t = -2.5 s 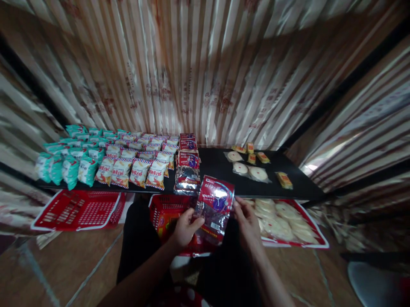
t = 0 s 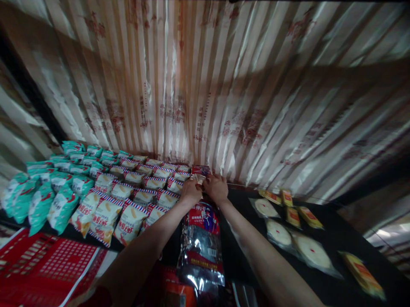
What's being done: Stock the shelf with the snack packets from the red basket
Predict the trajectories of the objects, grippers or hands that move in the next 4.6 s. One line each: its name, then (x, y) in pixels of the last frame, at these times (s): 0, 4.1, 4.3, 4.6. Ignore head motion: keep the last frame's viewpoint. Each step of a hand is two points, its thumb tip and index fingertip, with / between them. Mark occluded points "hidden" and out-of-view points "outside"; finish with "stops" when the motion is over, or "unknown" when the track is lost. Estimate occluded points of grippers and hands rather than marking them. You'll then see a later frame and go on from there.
left hand: (196, 187)/(201, 187) (212, 212)/(202, 195) stops
right hand: (205, 181)/(206, 179) (214, 191)/(213, 184) (223, 198)/(218, 192) (239, 230)/(233, 220)

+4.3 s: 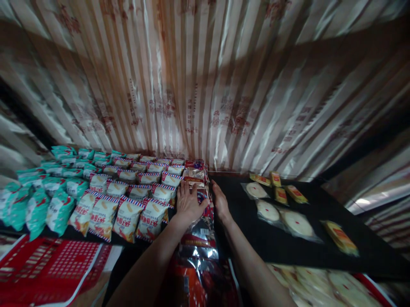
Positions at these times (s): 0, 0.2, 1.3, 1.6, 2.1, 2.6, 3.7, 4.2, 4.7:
red and silver foil snack packet: hidden hidden (212, 284) (212, 288) outside outside (198, 185) (193, 179) (192, 177)
left hand: (207, 199)/(195, 184) (204, 199)/(196, 185) outside outside outside outside (191, 205)/(193, 196) (192, 195)/(192, 190) (191, 197)/(191, 191)
right hand: (214, 184)/(211, 179) (230, 211)/(225, 204) (217, 279)/(213, 275) (217, 282)/(215, 284) outside outside (203, 184)/(212, 171) (199, 178)/(199, 173) (197, 181)/(199, 174)

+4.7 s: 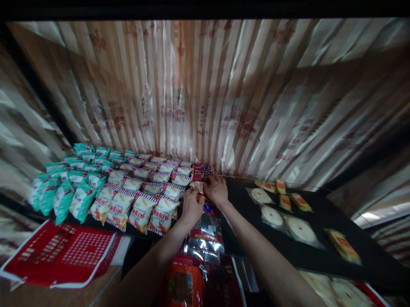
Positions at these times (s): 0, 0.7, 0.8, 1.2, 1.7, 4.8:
left hand: (200, 197)/(200, 192) (201, 199)/(200, 193) (201, 198)/(200, 193) (205, 208)/(199, 195) (201, 209)/(194, 195) (212, 205)/(201, 191)

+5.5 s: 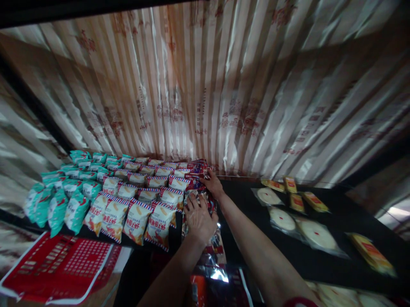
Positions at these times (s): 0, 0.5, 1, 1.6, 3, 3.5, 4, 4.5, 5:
left hand: (212, 212)/(200, 196) (209, 211)/(198, 196) (211, 212)/(198, 196) (210, 213)/(199, 197) (208, 215)/(198, 196) (213, 212)/(199, 193) (209, 209)/(195, 196) (212, 232)/(211, 218) outside

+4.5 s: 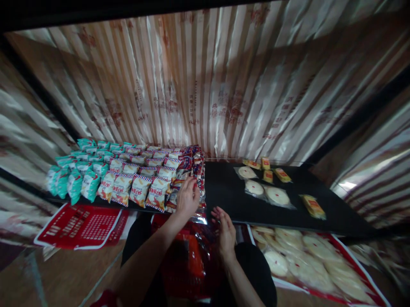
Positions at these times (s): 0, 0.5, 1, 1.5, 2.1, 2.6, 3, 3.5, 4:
red and silver foil snack packet: hidden hidden (203, 245) (197, 265) (209, 256) (201, 228) (194, 203) (184, 185) (176, 187)
left hand: (197, 190)/(198, 183) (187, 266)/(195, 264) (188, 272)/(194, 270) (189, 271)/(191, 267) (195, 259)/(188, 264) (190, 232)/(187, 237) (181, 214)/(179, 206) (176, 206)/(181, 199) (170, 211)/(175, 204)

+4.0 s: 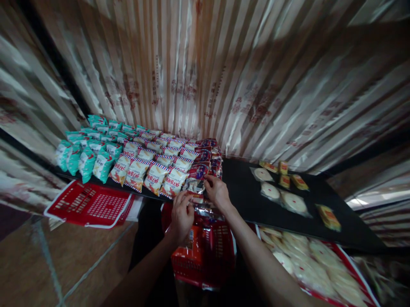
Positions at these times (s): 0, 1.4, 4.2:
left hand: (188, 204)/(193, 197) (197, 204)/(194, 193) unknown
right hand: (206, 180)/(203, 176) (221, 194)/(213, 191) unknown

